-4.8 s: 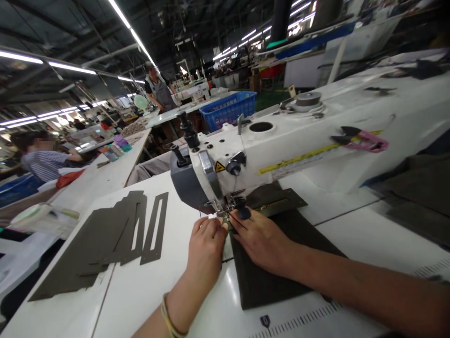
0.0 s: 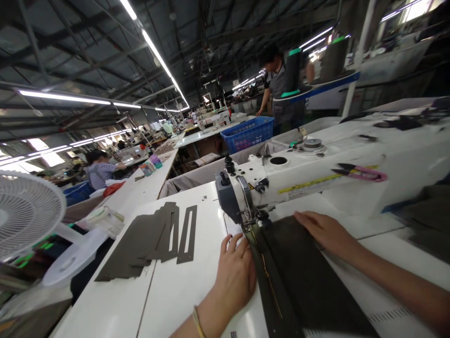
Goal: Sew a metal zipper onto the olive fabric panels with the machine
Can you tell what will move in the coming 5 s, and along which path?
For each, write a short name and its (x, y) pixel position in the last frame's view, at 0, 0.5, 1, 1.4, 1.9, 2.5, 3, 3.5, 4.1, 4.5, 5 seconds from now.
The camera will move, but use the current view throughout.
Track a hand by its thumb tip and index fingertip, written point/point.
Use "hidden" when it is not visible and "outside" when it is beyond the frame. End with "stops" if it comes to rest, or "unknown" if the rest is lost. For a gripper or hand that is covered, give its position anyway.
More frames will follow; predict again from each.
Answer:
olive fabric panel with metal zipper: (301, 280) (305, 275) (298, 276) (298, 275) (295, 263) (291, 261) (286, 247) (283, 243) (278, 237) (278, 234) (278, 233)
left hand: (251, 267)/(257, 256) (251, 261)/(257, 260) (250, 251)/(257, 243) (256, 250)/(260, 246) (251, 248)/(257, 244) (254, 254)/(260, 250) (251, 242)/(254, 242) (255, 254)/(260, 249) (248, 246)/(254, 244) (253, 245)/(257, 243) (248, 255)/(257, 252)
right hand: (297, 216)/(295, 222) (290, 216)/(290, 219) (268, 245)/(255, 237) (268, 246)/(255, 239) (263, 256)/(262, 254) (272, 261)/(255, 244) (264, 244)/(251, 234) (264, 246)/(253, 236) (258, 234)/(251, 230) (258, 225)/(260, 229) (273, 266)/(256, 252)

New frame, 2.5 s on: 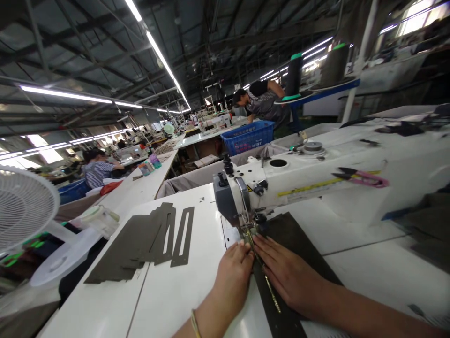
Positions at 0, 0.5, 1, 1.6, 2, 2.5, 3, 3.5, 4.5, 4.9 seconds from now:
olive fabric panel with metal zipper: (288, 267) (284, 252) (280, 248) (276, 241) (276, 238) (275, 237) (279, 237) (278, 229) (276, 230) (275, 225)
left hand: (251, 258)/(257, 255) (248, 246)/(251, 246) (252, 259)/(257, 254) (244, 250)/(251, 248) (250, 249)/(254, 247) (244, 259)/(254, 257) (246, 258)/(256, 258) (247, 245)/(253, 245) (248, 250)/(251, 249) (247, 246)/(250, 245)
right hand: (269, 267)/(252, 248) (262, 249)/(248, 238) (261, 251)/(250, 239) (255, 238)/(248, 233) (255, 228)/(258, 233) (270, 272)/(252, 257) (271, 264)/(251, 260) (264, 249)/(247, 246) (266, 248)/(251, 245) (261, 242)/(247, 237)

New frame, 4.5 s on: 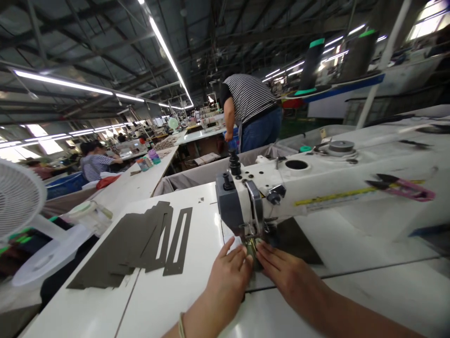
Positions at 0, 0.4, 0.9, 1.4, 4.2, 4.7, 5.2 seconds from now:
olive fabric panel with metal zipper: (283, 240) (282, 235) (282, 235) (281, 234) (298, 279) (305, 271) (309, 270)
left hand: (250, 263)/(254, 261) (249, 257)/(252, 255) (249, 252)/(251, 254) (247, 251)/(249, 255) (239, 265)/(245, 255) (246, 257)/(253, 256) (248, 257)/(255, 258)
right hand: (271, 262)/(254, 256) (265, 253)/(249, 247) (262, 251)/(251, 252) (258, 248)/(251, 252) (285, 220)/(288, 227) (263, 251)/(253, 245) (261, 251)/(250, 249)

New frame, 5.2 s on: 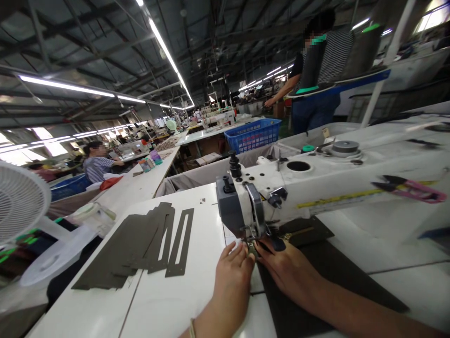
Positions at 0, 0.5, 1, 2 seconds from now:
left hand: (250, 259)/(257, 259) (250, 255)/(256, 257) (249, 252)/(253, 255) (236, 256)/(246, 247)
right hand: (264, 253)/(252, 251) (262, 249)/(253, 248) (261, 246)/(251, 248) (256, 256)/(261, 236)

